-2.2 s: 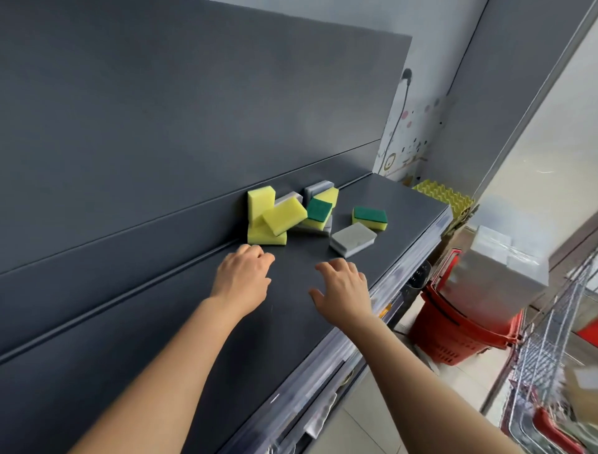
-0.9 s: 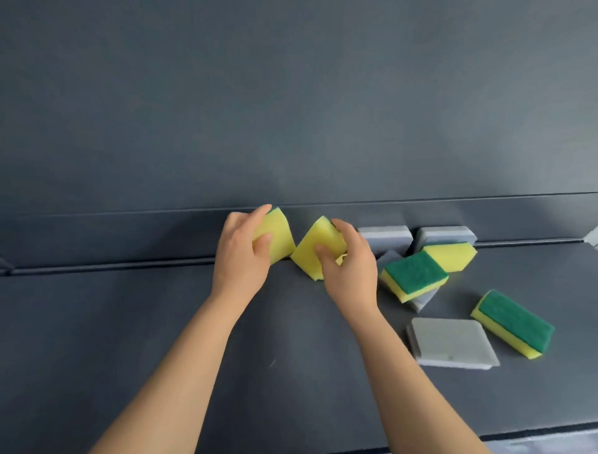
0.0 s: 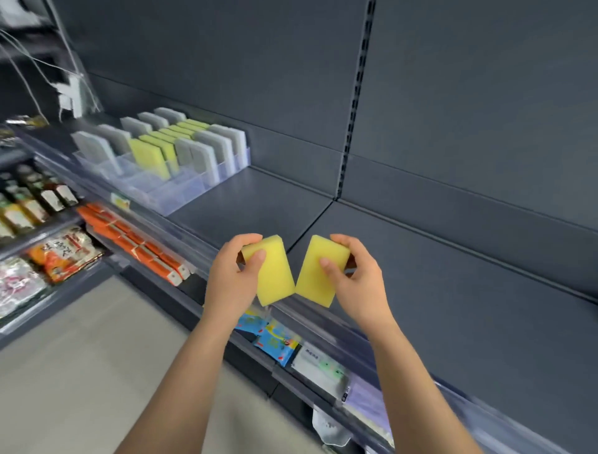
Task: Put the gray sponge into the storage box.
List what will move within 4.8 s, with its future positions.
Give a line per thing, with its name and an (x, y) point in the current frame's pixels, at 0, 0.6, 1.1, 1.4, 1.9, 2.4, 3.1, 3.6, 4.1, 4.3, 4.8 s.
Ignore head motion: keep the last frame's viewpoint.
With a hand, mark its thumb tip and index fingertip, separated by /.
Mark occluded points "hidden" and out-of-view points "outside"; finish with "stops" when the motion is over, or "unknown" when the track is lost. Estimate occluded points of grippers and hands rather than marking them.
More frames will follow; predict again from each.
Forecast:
yellow sponge with green backing: (271, 270) (143, 241) (118, 175) (104, 154) (92, 126) (98, 121) (102, 122) (111, 132) (117, 139) (123, 144) (124, 150)
yellow sponge with green backing: (321, 271) (191, 236) (155, 175) (142, 154) (139, 147) (142, 155) (143, 161) stops
left hand: (260, 250)/(263, 238) (142, 224)/(141, 213) (123, 168)/(117, 153) (107, 149)/(104, 135) (101, 123)/(99, 109) (111, 120)/(112, 107) (115, 121)/(118, 109) (121, 132)/(129, 125) (128, 142)/(128, 132) (129, 141)/(138, 136) (126, 142)/(139, 141)
right hand: (323, 257)/(328, 238) (189, 224)/(200, 212) (152, 166)/(163, 155) (140, 148)/(153, 138) (141, 142)/(152, 133) (144, 157)/(152, 148) (140, 156)/(156, 160) (145, 161)/(157, 159) (141, 158)/(156, 152) (140, 159)/(155, 152) (147, 163)/(154, 157)

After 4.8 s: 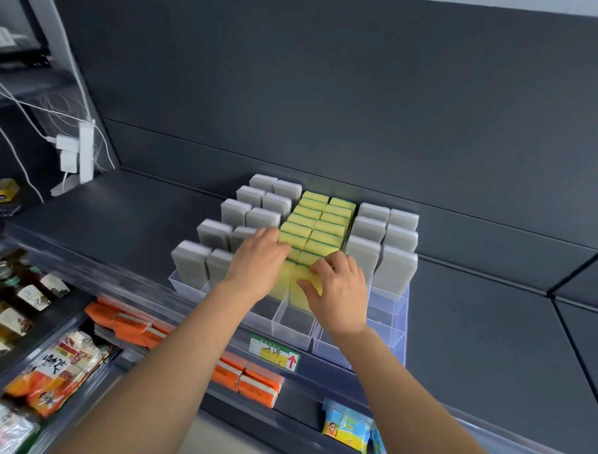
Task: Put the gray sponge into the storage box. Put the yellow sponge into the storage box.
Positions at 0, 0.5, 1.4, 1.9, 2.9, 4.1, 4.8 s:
left hand: (268, 257)/(283, 250) (267, 265)/(280, 259) (427, 372)/(452, 346) outside outside outside outside
right hand: (303, 283)/(317, 275) (304, 283)/(315, 275) (502, 411)/(531, 394) outside outside outside outside

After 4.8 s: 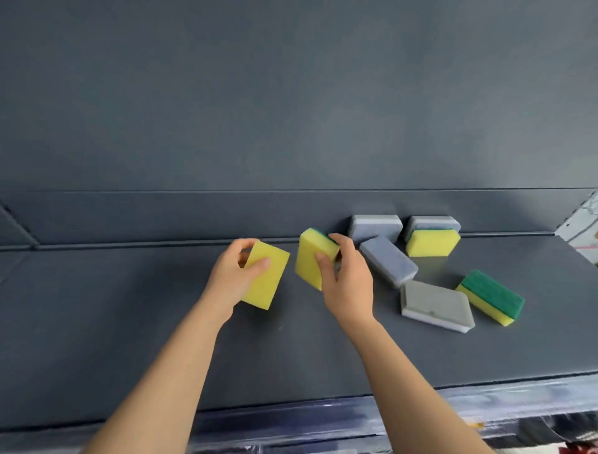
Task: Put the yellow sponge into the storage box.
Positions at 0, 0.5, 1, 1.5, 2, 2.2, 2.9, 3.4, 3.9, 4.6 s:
yellow sponge with green backing: (264, 274) (37, 357) outside outside outside outside outside outside outside hidden
yellow sponge with green backing: (316, 257) (112, 331) outside outside outside outside outside outside outside outside
left hand: (269, 258)/(262, 244) (32, 333)/(20, 307) outside outside outside outside outside outside outside outside
right hand: (319, 250)/(329, 235) (123, 311)/(143, 290) outside outside outside outside outside outside outside outside

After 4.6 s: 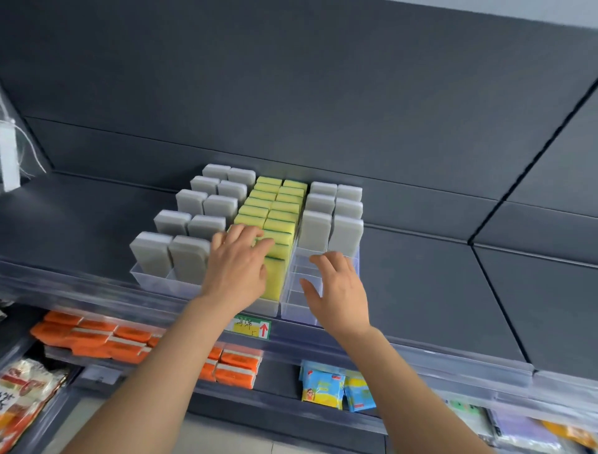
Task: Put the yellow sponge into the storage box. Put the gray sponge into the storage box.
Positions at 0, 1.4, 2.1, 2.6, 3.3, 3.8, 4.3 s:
left hand: (259, 267)/(270, 242) outside outside outside outside outside outside
right hand: (304, 282)/(311, 263) outside outside outside outside outside outside

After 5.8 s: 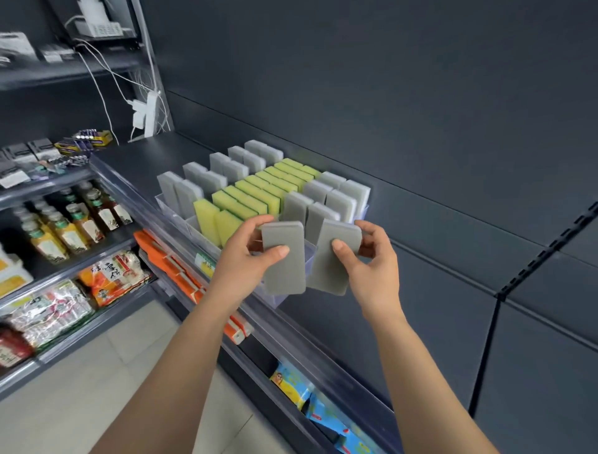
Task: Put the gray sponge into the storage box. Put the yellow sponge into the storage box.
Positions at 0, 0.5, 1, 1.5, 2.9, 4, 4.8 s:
gray sponge: (283, 257) (260, 201) (270, 209) (273, 218) (273, 227) stops
gray sponge: (334, 257) (303, 219) (294, 232) (294, 242) hidden hidden hidden
left hand: (286, 247)/(277, 217) (261, 199)/(258, 170) (271, 203)/(282, 177) (271, 211)/(283, 193) (306, 250)/(321, 234) outside outside
right hand: (336, 241)/(352, 222) (312, 218)/(330, 211) (303, 233)/(310, 212) (302, 244)/(313, 227) (335, 287)/(356, 267) outside unknown

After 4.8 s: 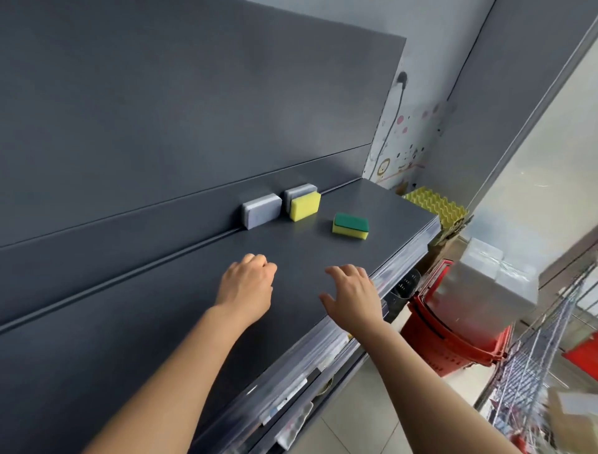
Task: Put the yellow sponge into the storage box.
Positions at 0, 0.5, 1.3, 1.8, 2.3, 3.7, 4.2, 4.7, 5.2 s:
yellow sponge with green backing: (305, 206) (305, 206) (298, 211) (209, 290) outside hidden hidden hidden hidden
yellow sponge with green backing: (350, 226) (350, 226) (330, 213) (262, 256) outside hidden hidden hidden hidden
left hand: (273, 278)/(273, 268) (306, 224)/(305, 212) (298, 207)/(286, 199) (205, 289)/(186, 262) outside unknown
right hand: (320, 291)/(327, 265) (340, 242)/(343, 225) (331, 214)/(333, 209) (259, 255)/(256, 224) outside/(26, 423) unknown

